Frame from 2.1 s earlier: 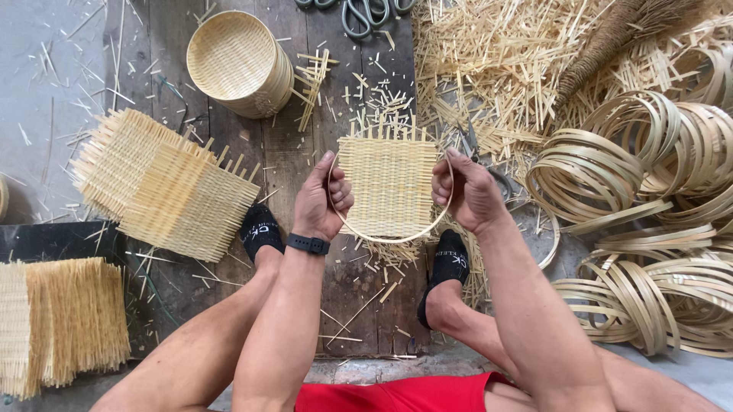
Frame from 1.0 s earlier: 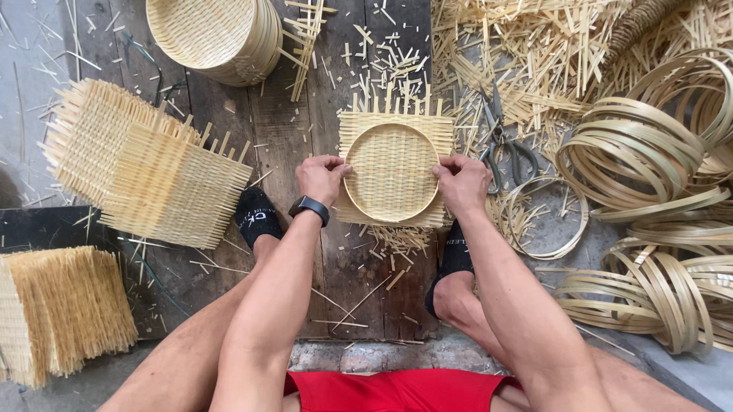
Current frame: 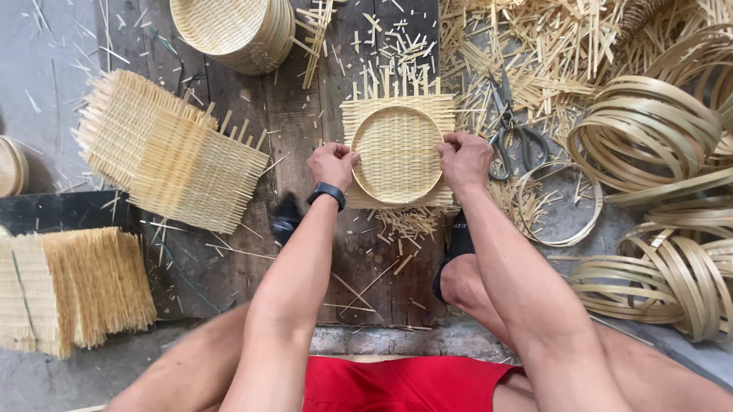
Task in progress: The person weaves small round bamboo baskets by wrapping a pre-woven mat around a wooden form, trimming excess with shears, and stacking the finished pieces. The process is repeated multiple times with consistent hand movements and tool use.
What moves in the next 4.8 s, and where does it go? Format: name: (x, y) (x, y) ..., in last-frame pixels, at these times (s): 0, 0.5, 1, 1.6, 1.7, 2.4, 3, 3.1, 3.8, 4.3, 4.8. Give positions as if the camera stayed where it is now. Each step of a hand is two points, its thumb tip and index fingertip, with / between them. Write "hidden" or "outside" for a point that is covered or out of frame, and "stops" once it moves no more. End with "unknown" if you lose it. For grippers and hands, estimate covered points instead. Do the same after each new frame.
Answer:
woven bamboo mat: (397, 152) (397, 152) (397, 152) (408, 148) (408, 146) (412, 149) (403, 161) (404, 161) (418, 141) (404, 167) (402, 161)
thin bamboo hoop: (397, 154) (401, 157) (402, 159) (408, 161) (408, 159) (410, 163) (406, 165) (406, 167) (416, 144) (402, 171) (400, 165)
large metal shears: (510, 126) (510, 126) (510, 126) (510, 126) (510, 126) (510, 126) (510, 126) (510, 126) (510, 126) (505, 131) (496, 181)
left hand: (357, 152)/(349, 149) (359, 155)/(353, 154) (358, 163)/(352, 159) (400, 113)/(402, 106) (401, 113)/(401, 106) (404, 116)/(404, 109) (400, 120)/(401, 120) (400, 120)/(400, 120) (406, 160)/(404, 157) (425, 195)/(404, 145) (427, 184)/(400, 130)
right hand: (440, 148)/(445, 141) (443, 144)/(450, 139) (436, 154)/(451, 140) (389, 212)/(386, 155) (386, 212)/(385, 154) (388, 213)/(387, 160) (410, 122)/(412, 112) (412, 118)/(411, 118) (568, 168)/(577, 167) (497, 167)/(529, 147) (482, 194)/(502, 193)

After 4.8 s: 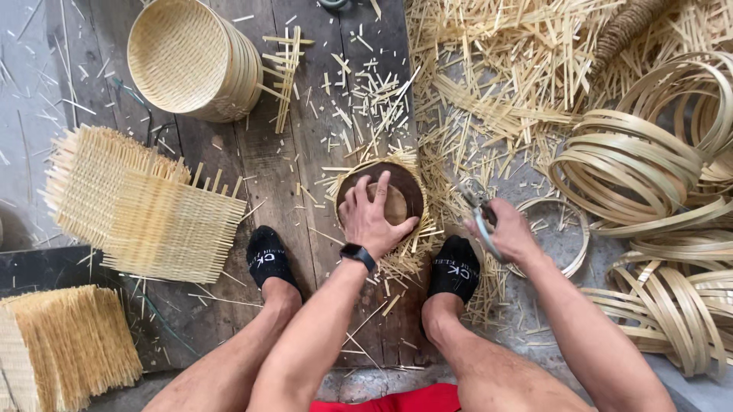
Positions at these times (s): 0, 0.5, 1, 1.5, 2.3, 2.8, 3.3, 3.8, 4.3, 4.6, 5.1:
large metal shears: (480, 213) (458, 194) (445, 185) (455, 183) (442, 181) (449, 181) (455, 186) (448, 181) (444, 183) (446, 184) (436, 184)
left hand: (410, 219)/(379, 169) (415, 223)/(385, 174) (409, 234)/(401, 177) (407, 230)/(397, 177) (381, 246)/(416, 202) (403, 227)/(374, 173) (400, 237)/(389, 181) (412, 226)/(389, 178) (399, 236)/(405, 186) (412, 236)/(409, 187) (397, 248)/(418, 208)
right hand: (467, 225)/(488, 220) (469, 201)/(488, 197) (466, 200)/(485, 189) (472, 183)/(485, 183) (469, 178)/(477, 177) (469, 185)/(486, 177) (470, 189)/(482, 179) (462, 197)/(485, 178) (476, 183)/(473, 179) (465, 195)/(482, 177) (456, 202)/(478, 180)

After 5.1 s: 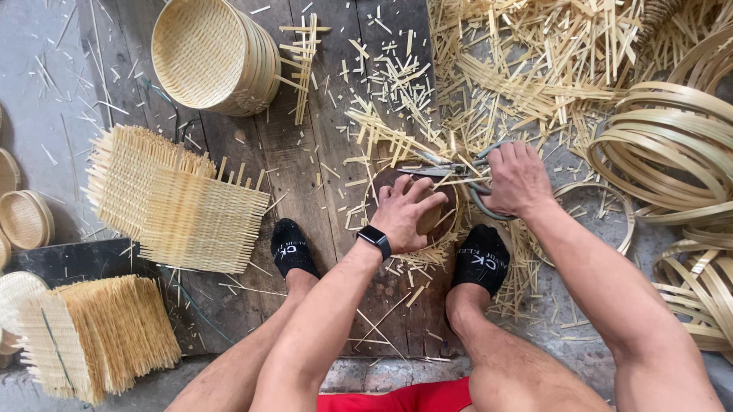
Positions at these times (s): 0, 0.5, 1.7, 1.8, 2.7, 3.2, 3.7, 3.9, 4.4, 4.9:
woven bamboo mat: (413, 204) (413, 206) (418, 212) (417, 212) (413, 202) (399, 207) (395, 198) (383, 193) (370, 147) (188, 49)
thin bamboo hoop: (413, 204) (413, 206) (418, 212) (417, 212) (413, 202) (399, 207) (395, 198) (383, 193) (370, 147) (188, 49)
round dark wooden form: (412, 203) (413, 206) (416, 215) (416, 215) (412, 200) (404, 208) (446, 210) (475, 215) (457, 216) (432, 209)
large metal shears: (460, 172) (456, 174) (534, 124) stops
left hand: (421, 239)/(442, 197) (417, 246)/(443, 214) (415, 167)/(406, 163) (409, 164)/(403, 162) (377, 223)/(383, 224) (374, 220)/(373, 211) (353, 182)/(365, 202) (354, 174)/(343, 166) (378, 199)/(384, 186) (233, 87)/(235, 81)
right hand: (483, 189)/(506, 166) (479, 188)/(494, 162) (442, 195)/(449, 195) (444, 197)/(451, 197) (450, 217)/(449, 217) (433, 223)/(461, 180) (470, 215)/(452, 186) (509, 226)/(485, 195) (483, 221)/(471, 203) (485, 205)/(464, 208)

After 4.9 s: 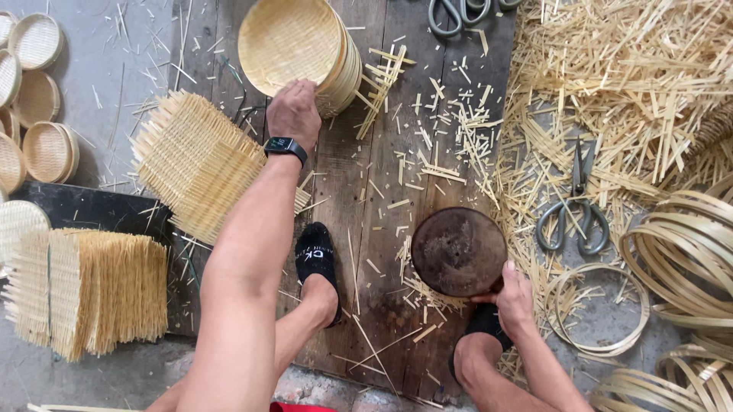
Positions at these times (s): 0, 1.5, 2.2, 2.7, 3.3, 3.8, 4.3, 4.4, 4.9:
woven bamboo mat: (290, 45) (294, 66) stops
thin bamboo hoop: (290, 45) (294, 66) stops
round dark wooden form: (458, 252) (437, 231) hidden hidden hidden hidden hidden hidden hidden
woven bamboo mat: (223, 189) (357, 175) (427, 227) (404, 221) (436, 232) stops
thin bamboo hoop: (599, 309) (599, 309) (599, 309) (599, 309) (641, 269) (540, 213) (465, 252) (462, 255) (454, 237)
left hand: (310, 88)/(314, 83) (300, 177)/(300, 164) (384, 220)/(380, 212) (366, 215)/(355, 201) (431, 216)/(430, 204) (423, 199)/(444, 211) (407, 188)/(394, 214) (401, 186)/(392, 212) (388, 191)/(388, 218)
right hand: (512, 261)/(488, 259) (490, 256)/(483, 237) (471, 240)/(478, 235) (541, 273)/(564, 272) (680, 330)/(660, 314) (676, 218)/(633, 208) (545, 204)/(551, 235) (544, 206)/(547, 239) (547, 213)/(537, 242)

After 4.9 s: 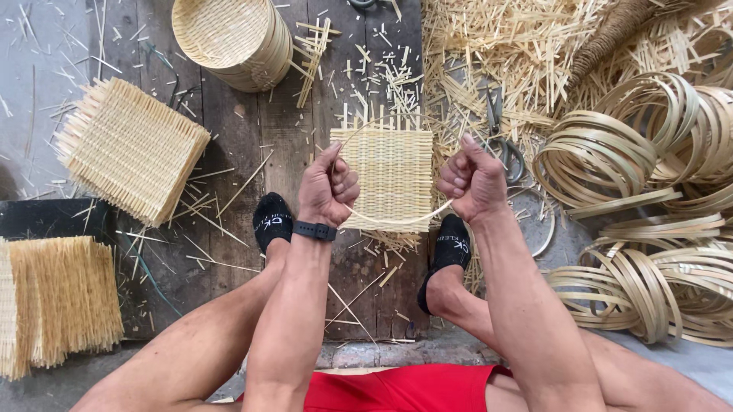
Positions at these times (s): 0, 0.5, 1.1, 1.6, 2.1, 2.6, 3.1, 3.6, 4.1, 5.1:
large metal shears: (496, 135) (496, 135) (496, 135) (496, 135) (496, 135) (496, 135) (496, 135) (496, 135) (491, 144) (461, 186)
woven bamboo mat: (383, 180) (383, 180) (383, 180) (383, 180) (382, 174) (393, 170) (387, 181) (392, 167) (390, 186) (386, 192)
thin bamboo hoop: (397, 174) (384, 185) (379, 181) (381, 182) (384, 183) (389, 184) (388, 188) (390, 170) (387, 188) (385, 196)
left hand: (332, 142)/(336, 166) (341, 174)/(337, 169) (340, 176)/(334, 171) (342, 177)/(336, 173) (366, 148)/(365, 136) (384, 141)/(385, 139) (385, 144)/(383, 148) (387, 161)/(378, 141) (393, 209)/(380, 186) (389, 223)/(406, 189)
right hand: (467, 135)/(464, 162) (425, 177)/(429, 173) (420, 175)/(425, 170) (423, 174)/(427, 170) (390, 208)/(399, 155) (370, 224)/(363, 180) (393, 143)/(391, 142) (525, 151)/(527, 148) (475, 179)/(504, 163) (442, 199)/(442, 205)

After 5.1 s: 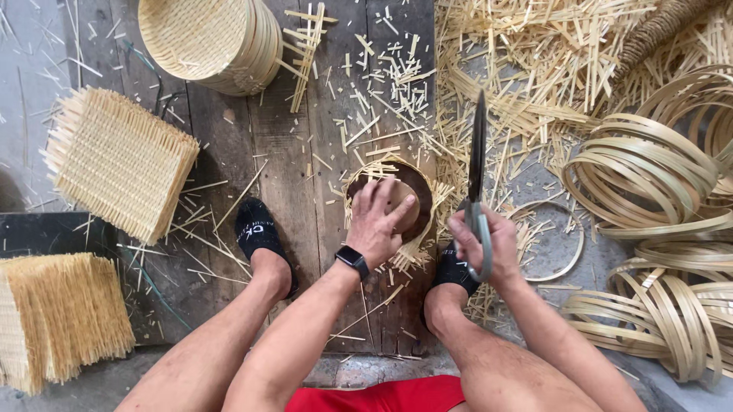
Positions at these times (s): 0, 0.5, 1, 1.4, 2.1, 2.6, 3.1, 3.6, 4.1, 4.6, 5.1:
large metal shears: (475, 200) (484, 217) (471, 197) (469, 183) (465, 179) (462, 177) (453, 171) (452, 177) (459, 180) stops
left hand: (396, 234)/(414, 199) (420, 215)/(386, 169) (428, 213)/(391, 167) (420, 221)/(403, 165) (422, 222)/(389, 166) (409, 226)/(404, 169) (415, 225)/(412, 171) (394, 236)/(424, 191) (408, 225)/(409, 175) (420, 217)/(401, 171) (412, 225)/(418, 183)
right hand: (452, 222)/(452, 224) (472, 234)/(495, 236) (478, 211)/(501, 207) (475, 200)/(501, 192) (487, 182)/(496, 184) (478, 186)/(493, 179) (477, 188)/(488, 173) (476, 181)/(487, 184) (489, 192)/(496, 188) (469, 196)/(493, 196) (474, 184)/(495, 182)

